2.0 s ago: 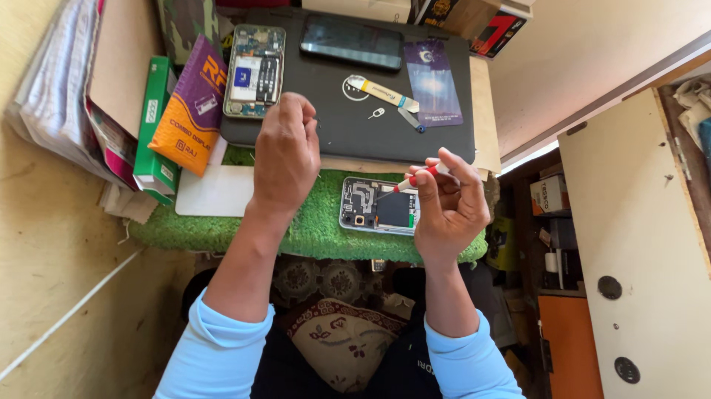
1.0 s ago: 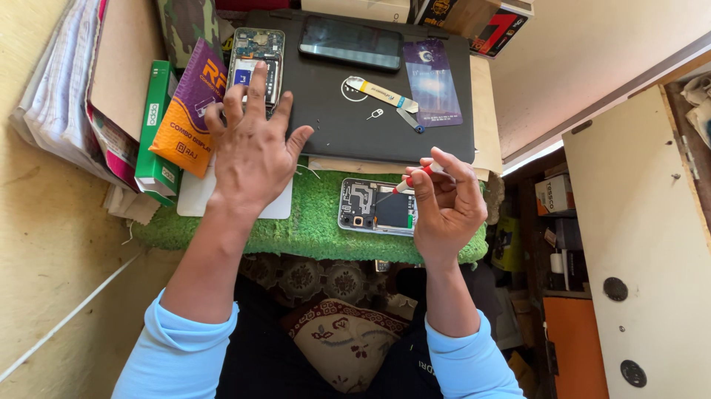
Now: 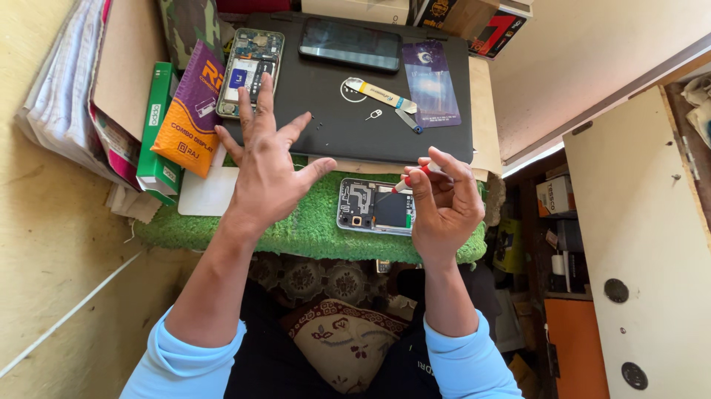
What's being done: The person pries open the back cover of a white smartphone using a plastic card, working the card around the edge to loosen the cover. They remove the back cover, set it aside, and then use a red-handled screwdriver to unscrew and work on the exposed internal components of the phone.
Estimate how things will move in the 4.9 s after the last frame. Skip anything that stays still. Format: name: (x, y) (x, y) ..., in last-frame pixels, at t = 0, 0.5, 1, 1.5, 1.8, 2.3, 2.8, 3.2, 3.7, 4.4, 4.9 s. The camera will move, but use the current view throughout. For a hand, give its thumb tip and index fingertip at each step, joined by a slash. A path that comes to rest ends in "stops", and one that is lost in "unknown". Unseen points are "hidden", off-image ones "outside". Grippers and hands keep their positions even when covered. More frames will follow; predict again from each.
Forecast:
red-handled screwdriver: (409, 181) (387, 187) (374, 189) (374, 184) (375, 184) (372, 186) (348, 198) (347, 198) (349, 193) (353, 194) (356, 188)
left hand: (336, 169)/(308, 123) (331, 206)/(341, 181) (338, 220)/(348, 178) (356, 236)/(351, 176) (356, 233)/(350, 175) stops
right hand: (416, 174)/(431, 153) (385, 187)/(402, 163) (367, 190)/(382, 166) (366, 185)/(382, 162) (367, 186)/(384, 163) (362, 189)/(377, 167) (334, 213)/(341, 183) (346, 199)/(344, 180) (339, 197)/(344, 170) (347, 194)/(343, 169) (349, 189)/(346, 163)

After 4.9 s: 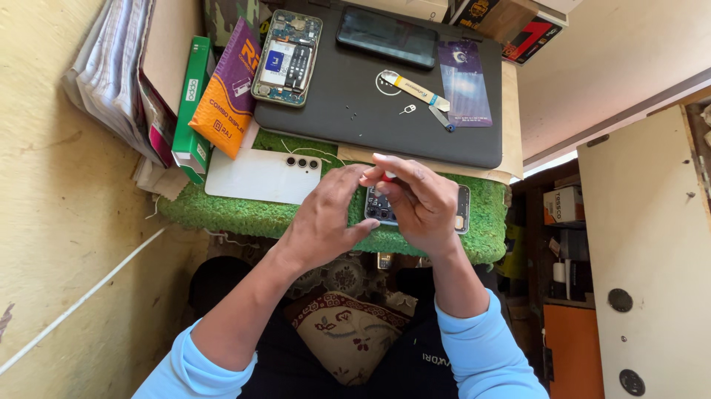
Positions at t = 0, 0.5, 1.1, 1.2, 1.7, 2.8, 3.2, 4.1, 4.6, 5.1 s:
red-handled screwdriver: (384, 182) (383, 182) (384, 185) (388, 184) (387, 184) (409, 166) (416, 164) (412, 167) (407, 169) (405, 168)
left hand: (377, 224)/(372, 167) (376, 224)/(373, 168) (375, 224)/(378, 174) (374, 217)/(380, 179) (375, 201)/(382, 184) (362, 203)/(359, 201) (362, 197)/(362, 201) (360, 211)/(358, 199) (352, 200)/(350, 198) (354, 197)/(351, 195)
right hand: (376, 182)/(377, 155) (380, 183)/(378, 155) (378, 190)/(382, 154) (373, 185)/(384, 150) (371, 188)/(381, 154) (409, 166)/(423, 134) (421, 161)/(438, 132) (416, 164)/(434, 133) (412, 165)/(428, 134) (410, 163)/(423, 132)

